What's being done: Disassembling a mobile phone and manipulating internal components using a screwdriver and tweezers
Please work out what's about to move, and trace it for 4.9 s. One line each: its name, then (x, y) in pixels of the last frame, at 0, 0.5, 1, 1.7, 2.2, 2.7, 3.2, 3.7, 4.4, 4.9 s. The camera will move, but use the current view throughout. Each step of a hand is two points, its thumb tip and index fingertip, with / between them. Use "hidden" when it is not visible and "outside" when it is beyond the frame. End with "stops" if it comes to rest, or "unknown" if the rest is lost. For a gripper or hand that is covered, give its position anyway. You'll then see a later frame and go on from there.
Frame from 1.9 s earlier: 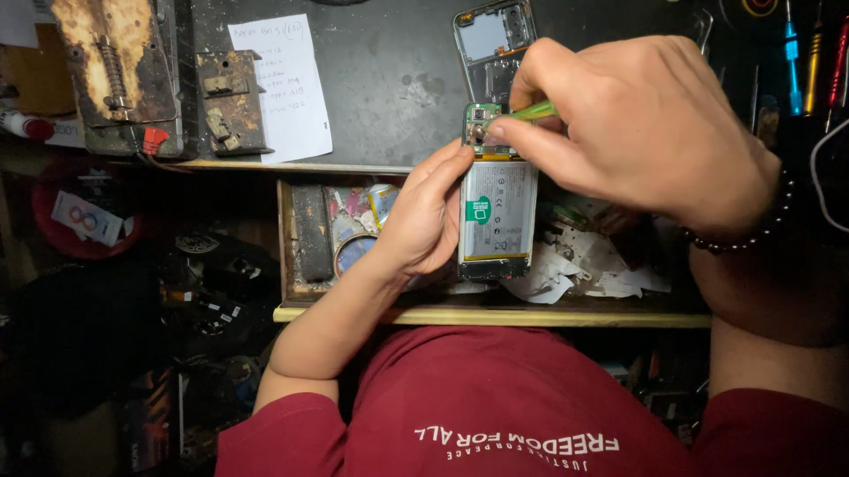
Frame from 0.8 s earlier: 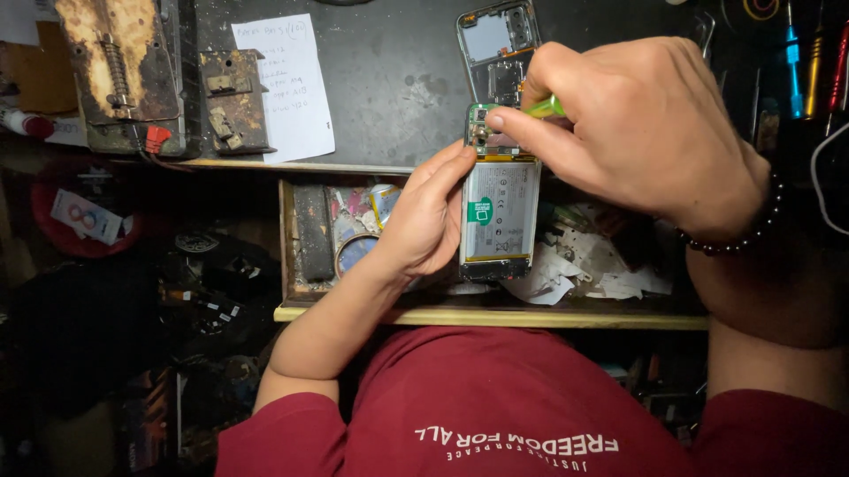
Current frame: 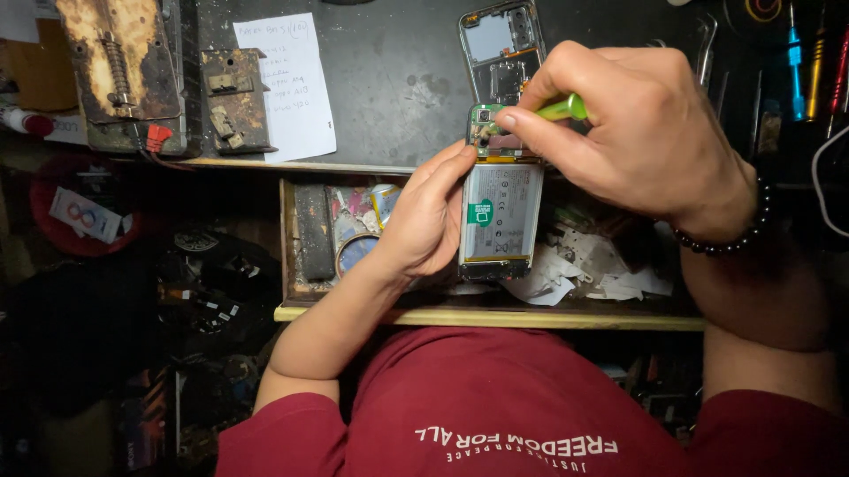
green screwdriver with swab tip: (552, 111) (583, 108) (592, 131) (586, 158) (589, 179) (567, 185) (558, 187) (552, 195) (549, 182) (549, 175)
left hand: (475, 150)/(507, 131) (471, 148)/(499, 141) (477, 150)/(504, 152) (473, 153)/(482, 177) (477, 156)/(491, 177) (478, 156)/(503, 166) (479, 157)/(509, 156) (479, 158)/(510, 149) (477, 157)/(507, 152) (476, 156)/(506, 158)
right hand: (507, 113)/(538, 107) (556, 87)/(572, 98) (592, 132)/(587, 96) (579, 159)/(584, 136) (572, 177)/(567, 159) (560, 185)/(555, 168) (553, 187)/(548, 167) (541, 192)/(537, 175) (534, 181)/(562, 177) (525, 171)/(561, 166)

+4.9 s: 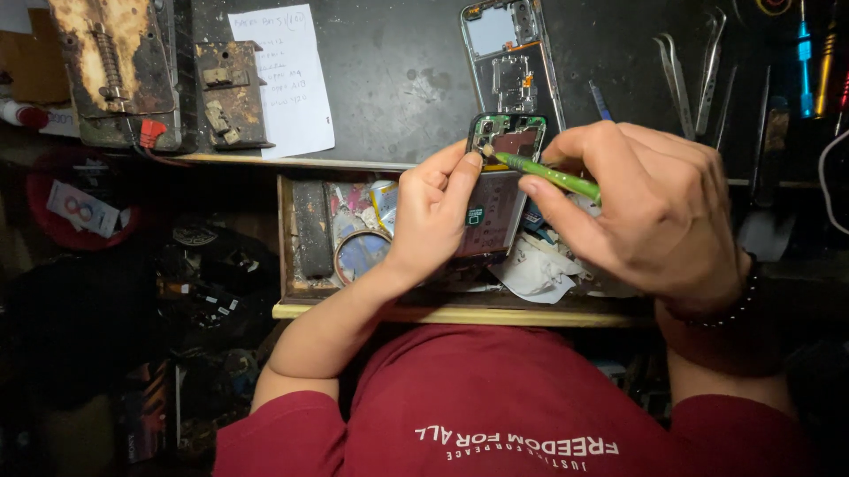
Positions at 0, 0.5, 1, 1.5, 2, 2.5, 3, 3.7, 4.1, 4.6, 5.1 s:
green screwdriver with swab tip: (550, 175) (550, 178) (547, 178) (551, 174) (559, 164) (768, 91) (779, 86) (788, 79) (755, 96) stops
silver metal scalpel: (723, 117) (723, 117) (723, 117) (723, 117) (723, 117) (723, 117) (723, 117) (723, 117) (723, 117) (746, 108) hidden
left hand: (476, 154)/(506, 156) (476, 156)/(505, 163) (473, 153)/(503, 154) (475, 152)/(503, 161) (477, 155)/(488, 179) (479, 154)/(488, 179) (479, 150)/(503, 168) (480, 152)/(501, 170) (477, 152)/(499, 168) (473, 151)/(496, 167) (477, 153)/(482, 180)
right hand: (525, 171)/(563, 166) (522, 166)/(572, 176) (521, 164)/(571, 173) (525, 165)/(552, 159) (550, 146)/(554, 149) (748, 91)/(760, 73) (738, 107)/(738, 107) (752, 96)/(753, 92) (729, 118)/(739, 120) (741, 136)/(747, 148) (775, 113)/(790, 96)

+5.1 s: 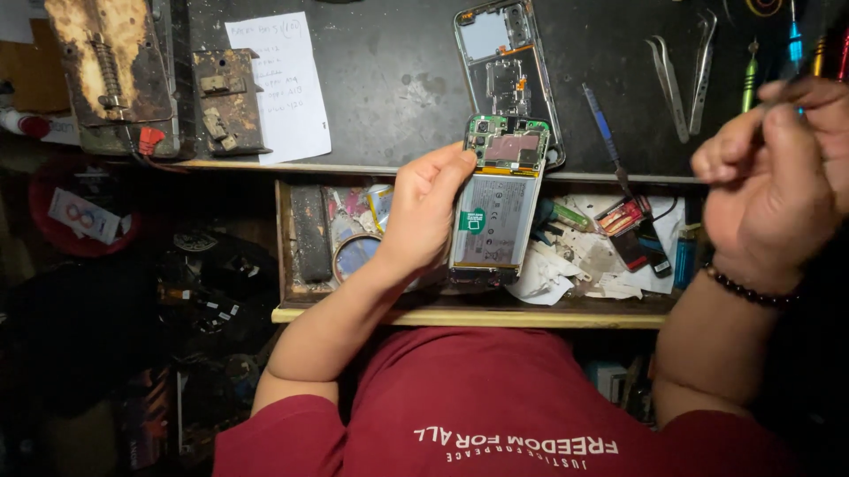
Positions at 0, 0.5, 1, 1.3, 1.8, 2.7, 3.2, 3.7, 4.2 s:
silver metal scalpel: (763, 119) hidden (542, 191) (541, 186) (541, 183) (496, 179) (496, 190) (481, 182) (471, 183)
left hand: (472, 155)/(477, 182) (473, 157)/(477, 184) (470, 156)/(483, 182) (472, 156)/(494, 175) (471, 156)/(496, 172) (469, 157)/(491, 175) (466, 157)/(493, 171) (468, 160)/(494, 167) (467, 159)/(491, 175)
right hand: (766, 112)/(780, 95) (694, 128)/(720, 123) (565, 184)/(564, 180) (562, 182)/(562, 179) (565, 178)/(560, 175) (544, 179)/(537, 167) (537, 158)/(582, 173) (561, 178)/(556, 184) (563, 174)/(560, 184)

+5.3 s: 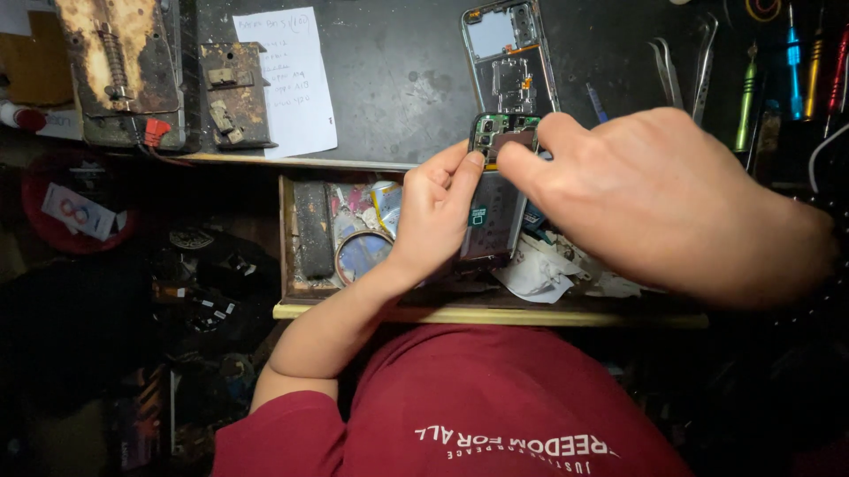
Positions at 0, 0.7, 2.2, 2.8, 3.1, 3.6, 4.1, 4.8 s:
silver metal scalpel: (492, 156) (494, 161) (496, 154) (498, 153) (510, 148) (682, 96) (654, 99) (652, 95)
left hand: (481, 154)/(501, 169) (482, 156)/(504, 168) (477, 157)/(495, 170) (477, 158)/(502, 156) (476, 145)/(501, 150) (466, 133)/(493, 121) (475, 136)/(499, 127) (495, 166)/(504, 125)
right hand: (573, 168)/(550, 168) (543, 173)/(553, 183) (551, 174)/(540, 172) (547, 180)/(543, 172) (560, 177)/(562, 180) (679, 107)/(675, 88) (656, 118)/(655, 97) (658, 120)/(660, 103)

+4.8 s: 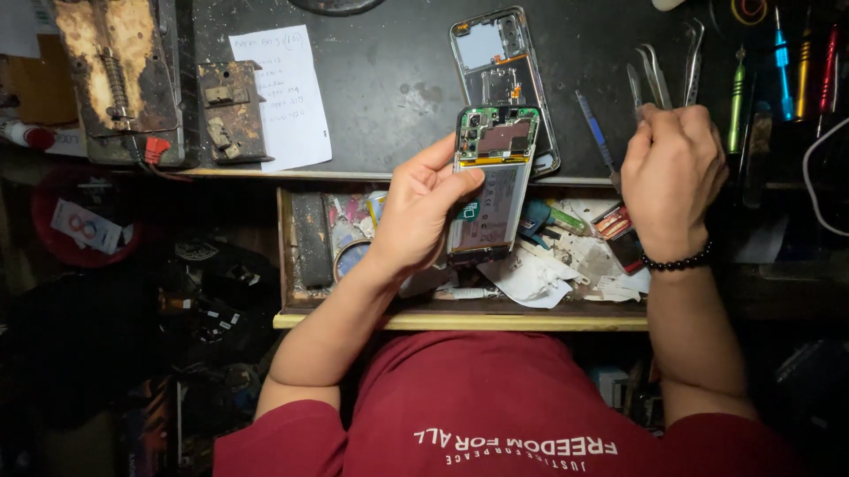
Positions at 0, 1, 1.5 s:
opened smartphone with exposed battery and circuit board: (490, 186) (510, 198) (499, 180)
silver metal scalpel: (637, 101) (645, 126) (645, 126)
left hand: (483, 174)/(491, 134) (504, 197)/(503, 144) (484, 174)/(490, 128)
right hand: (645, 125)/(646, 108) (521, 172)/(515, 163) (505, 183)/(551, 115)

